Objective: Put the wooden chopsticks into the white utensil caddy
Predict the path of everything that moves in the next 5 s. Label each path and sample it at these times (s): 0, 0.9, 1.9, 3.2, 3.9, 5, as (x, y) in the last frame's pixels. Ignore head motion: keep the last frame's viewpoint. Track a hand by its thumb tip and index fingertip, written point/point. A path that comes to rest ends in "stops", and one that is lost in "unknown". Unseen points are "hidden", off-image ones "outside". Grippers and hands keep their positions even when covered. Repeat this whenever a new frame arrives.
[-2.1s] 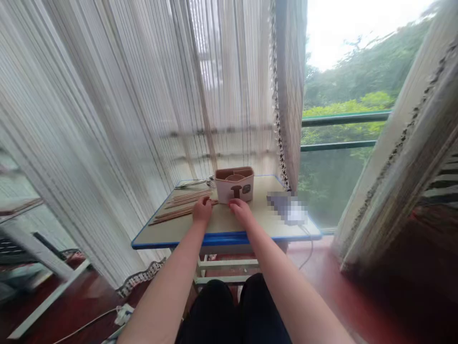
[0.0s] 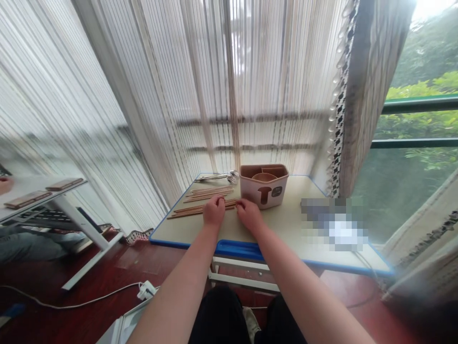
wooden chopstick: (228, 204) (227, 205) (228, 182) (240, 136) (264, 139) (264, 150)
left hand: (221, 198)/(225, 199) (225, 207)/(229, 204) (225, 200)/(227, 189) (243, 133)/(241, 127) (269, 133)/(266, 131) (266, 140)/(265, 141)
right hand: (239, 204)/(234, 202) (237, 208)/(233, 209) (230, 174)/(227, 173) (251, 155)/(249, 159) (266, 157)/(264, 159) (265, 160)/(263, 159)

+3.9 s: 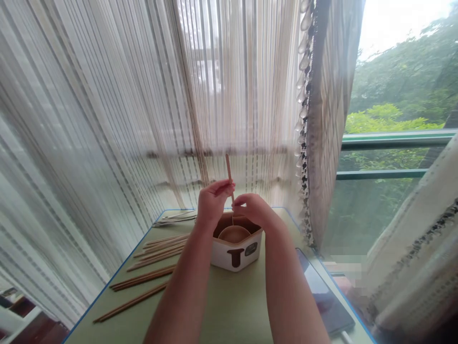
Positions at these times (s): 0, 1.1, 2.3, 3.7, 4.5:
wooden chopstick: (231, 186) (233, 198) (232, 207) stops
wooden chopstick: (142, 297) (142, 297) (142, 297) (150, 296) (177, 289)
left hand: (234, 187)/(232, 181) (233, 189)/(233, 188) (232, 195)/(231, 194) (159, 296)/(161, 292) (163, 294)/(168, 286)
right hand: (235, 209)/(233, 210) (235, 211)/(233, 207) (233, 214)/(233, 211) (184, 299)/(188, 274) (195, 293)/(202, 274)

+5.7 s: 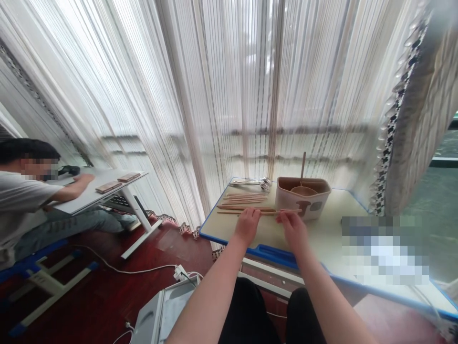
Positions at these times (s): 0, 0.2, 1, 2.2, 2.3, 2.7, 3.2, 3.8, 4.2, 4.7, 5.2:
wooden chopstick: (268, 213) (272, 211) (336, 144) (328, 143) (327, 145) (315, 160) (312, 166) stops
left hand: (260, 217)/(260, 216) (259, 215)/(260, 213) (318, 162)/(318, 163) (317, 162)/(317, 161) (316, 160)/(314, 157) (307, 158)/(303, 157) (309, 160)/(306, 158) (307, 161)/(306, 159) stops
right hand: (282, 214)/(281, 215) (277, 211)/(275, 211) (332, 147)/(326, 146) (326, 147)/(322, 147) (324, 148)/(320, 149) (313, 160)/(309, 162) (312, 171)/(309, 173) stops

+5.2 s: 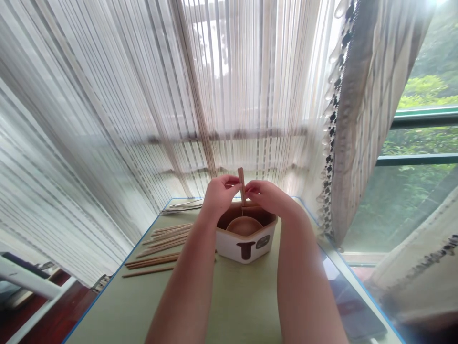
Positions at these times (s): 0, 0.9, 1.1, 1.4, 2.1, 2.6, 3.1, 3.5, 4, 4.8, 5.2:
wooden chopstick: (162, 270) (162, 270) (162, 270) (162, 270) (165, 278) (173, 275) (176, 269) (171, 269) (182, 255) (202, 242) (200, 237)
left hand: (243, 185)/(242, 181) (229, 180)/(233, 173) (211, 174)/(214, 164) (158, 221)/(166, 217) (146, 282)/(149, 273) (153, 278)/(155, 267) (161, 279)/(166, 276) (149, 273)/(155, 268) (159, 278)/(163, 269) (166, 275)/(175, 265) (170, 269)/(176, 263)
right hand: (249, 193)/(244, 195) (248, 193)/(244, 186) (244, 190)/(241, 188) (218, 211)/(213, 197) (185, 278)/(177, 271) (183, 280)/(180, 281) (186, 271)/(184, 272) (182, 268)/(184, 263) (179, 264)/(183, 259) (191, 260)/(195, 252) (185, 254)/(188, 247)

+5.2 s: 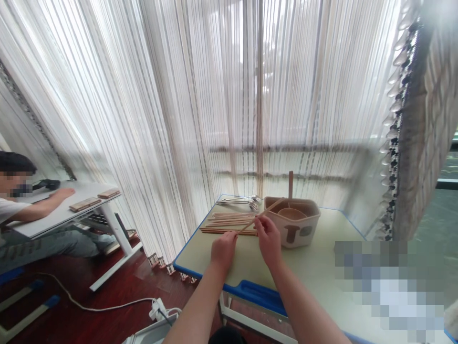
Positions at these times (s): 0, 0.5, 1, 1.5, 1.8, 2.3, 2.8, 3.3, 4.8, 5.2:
wooden chopstick: (258, 219) (231, 212) (244, 191) (311, 164) (314, 167) (309, 174) (299, 186) (300, 187) (297, 191) (297, 190)
left hand: (235, 237)/(237, 235) (233, 234)/(234, 235) (247, 223)/(248, 225) (301, 202)/(301, 203) (293, 199)/(293, 201) (281, 192)/(280, 192) (288, 185)/(285, 180) (288, 175)/(288, 169) (300, 181)/(297, 180) (279, 177)/(272, 173)
right hand: (257, 221)/(254, 220) (232, 212)/(230, 213) (249, 200)/(245, 202) (313, 171)/(308, 176) (315, 173)/(310, 177) (312, 179)/(306, 182) (307, 199)/(303, 199) (306, 197)/(301, 199) (297, 199)/(296, 201) (306, 194)/(302, 187)

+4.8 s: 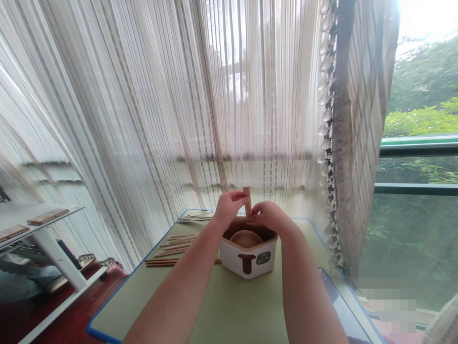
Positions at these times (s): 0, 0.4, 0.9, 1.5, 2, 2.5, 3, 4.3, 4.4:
wooden chopstick: (177, 265) (177, 265) (177, 265) (177, 265) (173, 270) (178, 259) (191, 248) (267, 202) (277, 199)
left hand: (250, 198)/(249, 196) (226, 196)/(222, 190) (166, 251)/(168, 244) (153, 267)/(158, 255) (145, 273)/(148, 257) (168, 259)/(174, 250) (173, 256)/(177, 247) (237, 237)/(241, 229) (245, 233)/(249, 226)
right hand: (251, 218)/(251, 219) (258, 213)/(256, 203) (184, 271)/(179, 269) (192, 267)/(193, 267) (190, 269)/(191, 272) (194, 259)/(197, 263) (212, 242)/(213, 247) (277, 190)/(276, 181) (290, 185)/(288, 176)

